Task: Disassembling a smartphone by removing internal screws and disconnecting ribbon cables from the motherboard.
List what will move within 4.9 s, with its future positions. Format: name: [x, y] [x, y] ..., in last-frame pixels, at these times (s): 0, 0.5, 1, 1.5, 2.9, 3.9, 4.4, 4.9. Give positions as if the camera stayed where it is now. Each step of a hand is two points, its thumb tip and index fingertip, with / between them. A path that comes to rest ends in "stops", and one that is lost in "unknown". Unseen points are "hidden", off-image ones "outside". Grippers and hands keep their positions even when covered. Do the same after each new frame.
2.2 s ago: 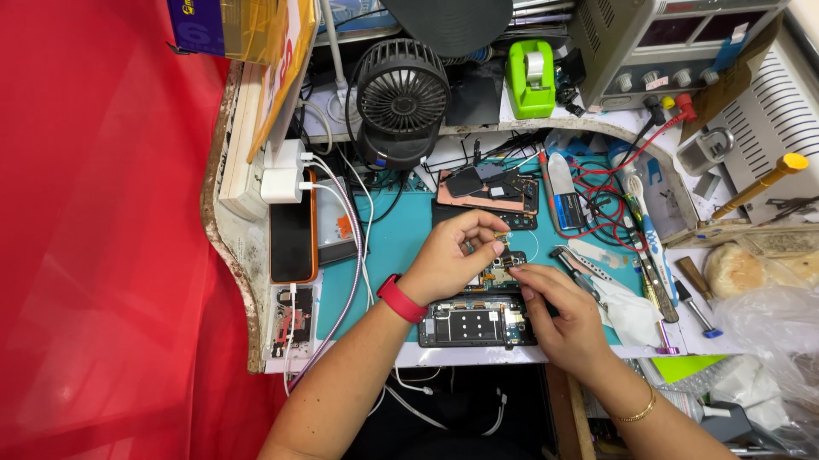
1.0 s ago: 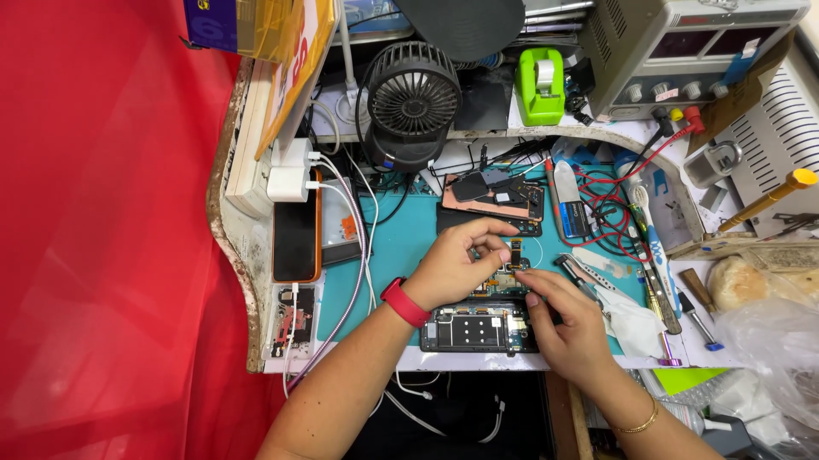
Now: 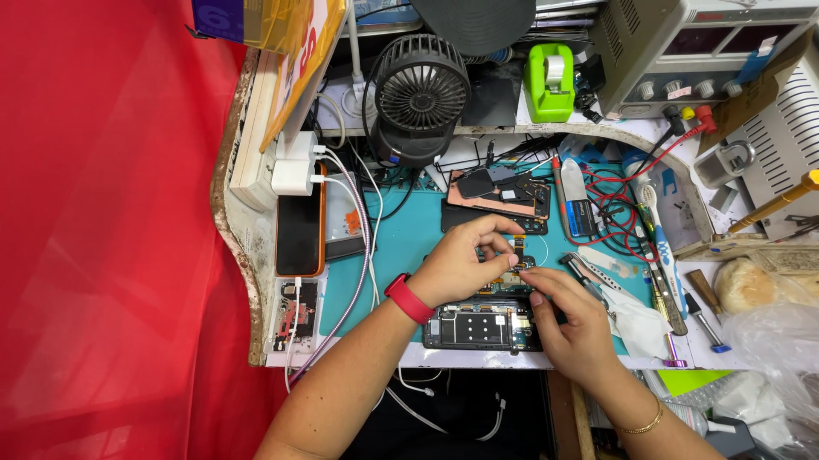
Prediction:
black flex ribbon cable with gold connectors: [518, 248] [518, 249] [518, 251] [518, 251] [515, 250] [456, 207] [448, 203] [398, 184]
left hand: [514, 259]/[522, 237] [516, 263]/[521, 236] [515, 264]/[523, 237] [516, 264]/[522, 236] [513, 260]/[523, 240] [447, 205]/[446, 186] [439, 199]/[437, 179] [390, 185]/[389, 168]
right hand: [537, 295]/[520, 276] [537, 294]/[521, 277] [537, 295]/[521, 276] [549, 294]/[548, 259] [543, 293]/[522, 279] [555, 298]/[548, 316] [545, 305]/[537, 322] [510, 232]/[501, 223]

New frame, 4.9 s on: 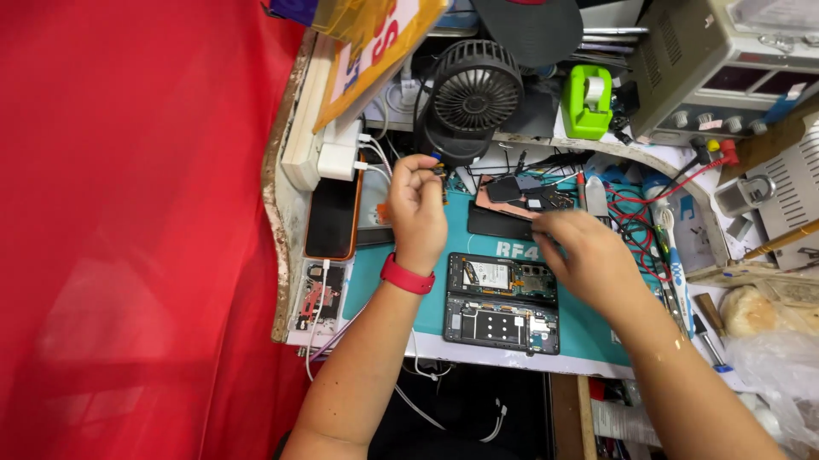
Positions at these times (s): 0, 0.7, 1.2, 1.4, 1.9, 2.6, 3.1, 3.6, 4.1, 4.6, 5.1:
black flex ribbon cable with gold connectors: [442, 181] [448, 188] hidden hidden hidden hidden [465, 201] [478, 221] stops
dark flex ribbon cable with gold connectors: hidden hidden hidden hidden hidden hidden [483, 191] [547, 245] stops
copper-pink phone cover with black parts: [522, 198] [493, 198] [505, 179] hidden hidden hidden hidden [536, 200] stops
left hand: [433, 181]/[435, 165] [437, 189]/[445, 174] [449, 197]/[464, 195] [448, 198]/[460, 195] [447, 194]/[459, 191] [450, 194]/[464, 191] [453, 194]/[464, 186] [469, 227]/[478, 211] [468, 211]/[471, 200] stops
right hand: [541, 237]/[534, 228] [501, 202]/[489, 192] [508, 206]/[497, 199] [504, 205]/[495, 200] [500, 202]/[493, 196] [494, 202]/[494, 197] [499, 198]/[498, 192] [530, 295]/[523, 293] [522, 288]/[513, 291] [517, 292]/[515, 295] [504, 288]/[503, 290]

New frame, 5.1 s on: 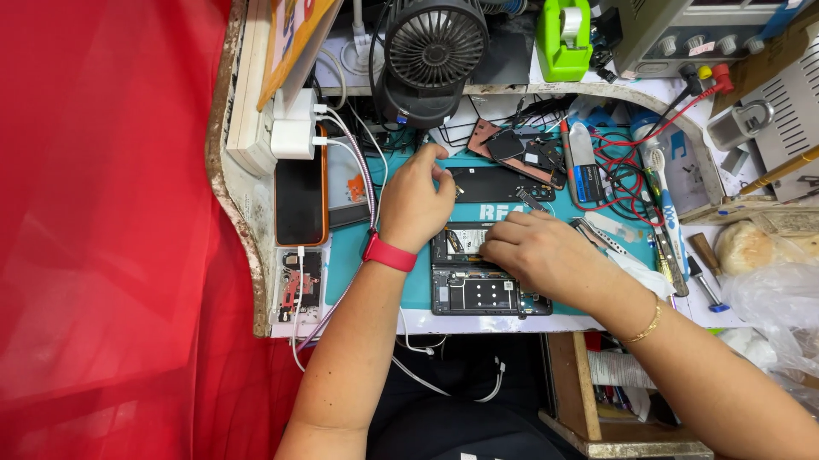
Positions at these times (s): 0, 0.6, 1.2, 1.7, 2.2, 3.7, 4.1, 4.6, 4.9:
left hand: [443, 175]/[445, 157] [442, 174]/[444, 156] [467, 196]/[482, 186] [517, 459]/[522, 458] [469, 419]/[485, 406] [492, 320]/[497, 285] stops
right hand: [490, 254]/[488, 256] [482, 253]/[478, 256] [496, 288]/[482, 281] [489, 283]/[487, 278] [510, 291]/[493, 276] [525, 314]/[508, 284] [502, 340]/[499, 282] [727, 286]/[623, 284] [690, 277]/[595, 282]

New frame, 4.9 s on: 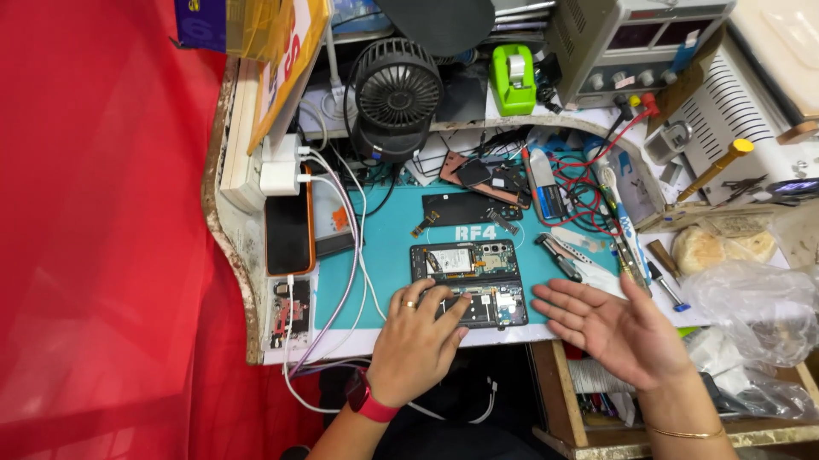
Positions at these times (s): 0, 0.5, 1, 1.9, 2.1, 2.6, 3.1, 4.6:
dark flex ribbon cable with gold connectors: [503, 221] [503, 221] [504, 220] [493, 276] [490, 276] [489, 275] [490, 274] [385, 265]
left hand: [464, 329]/[466, 297] [457, 320]/[437, 266] [438, 309]/[429, 267] [482, 295]/[484, 282] [467, 289]/[468, 272] [465, 283]/[464, 276] [473, 276]/[477, 272] [388, 278]/[378, 271]
right hand: [630, 271]/[553, 283] [529, 226]/[524, 216] [509, 224]/[511, 222] [502, 288]/[501, 262] [505, 283]/[507, 259] [515, 268]/[511, 244] [506, 276]/[505, 255] [430, 230]/[428, 221]

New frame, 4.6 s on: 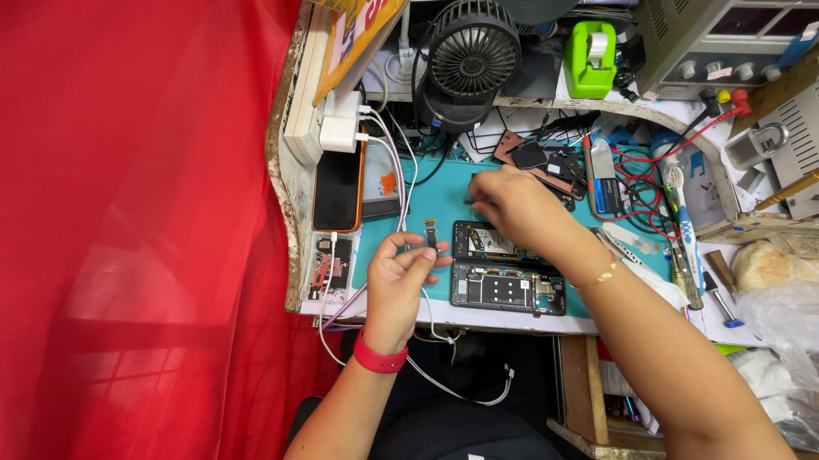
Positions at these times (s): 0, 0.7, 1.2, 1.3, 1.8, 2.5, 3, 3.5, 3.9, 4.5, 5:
black flex ribbon cable with gold connectors: [470, 199] [536, 272] [538, 273] [539, 272] [541, 270] [555, 273] [539, 279] [521, 285] [518, 284] [523, 286] [524, 287]
dark flex ribbon cable with gold connectors: [431, 238] [508, 259] [508, 261] [507, 260] [506, 260] [431, 230] [427, 241] stops
left hand: [432, 252]/[423, 243] [508, 264]/[511, 262] [508, 265]/[512, 264] [506, 264]/[510, 263] [502, 264]/[508, 264] [428, 238]/[421, 225] [495, 288]/[515, 271] [488, 294]/[513, 284] [489, 296]/[517, 277] [490, 297]/[515, 285] [486, 297]/[517, 277]
right hand: [478, 210]/[478, 201] [547, 264]/[540, 261] [552, 263]/[541, 258] [554, 263]/[542, 258] [556, 263]/[545, 258] [556, 272]/[552, 256] [547, 275]/[540, 271] [523, 274]/[518, 271] [521, 275]/[522, 266] [535, 276]/[526, 267] [539, 287]/[524, 284]

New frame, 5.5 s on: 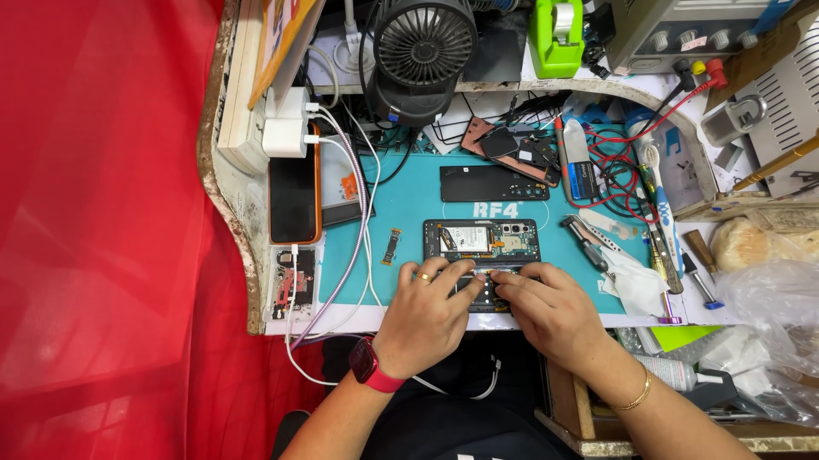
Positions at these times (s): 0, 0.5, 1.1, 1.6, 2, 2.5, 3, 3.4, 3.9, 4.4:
right hand: [510, 293]/[496, 291] [504, 292]/[491, 292] [503, 293]/[488, 292] [502, 290]/[486, 289] [501, 291]/[487, 288] [505, 292]/[490, 287] [505, 292]/[492, 282] [505, 293]/[500, 287] [508, 288]/[491, 267] [525, 292]/[511, 273]

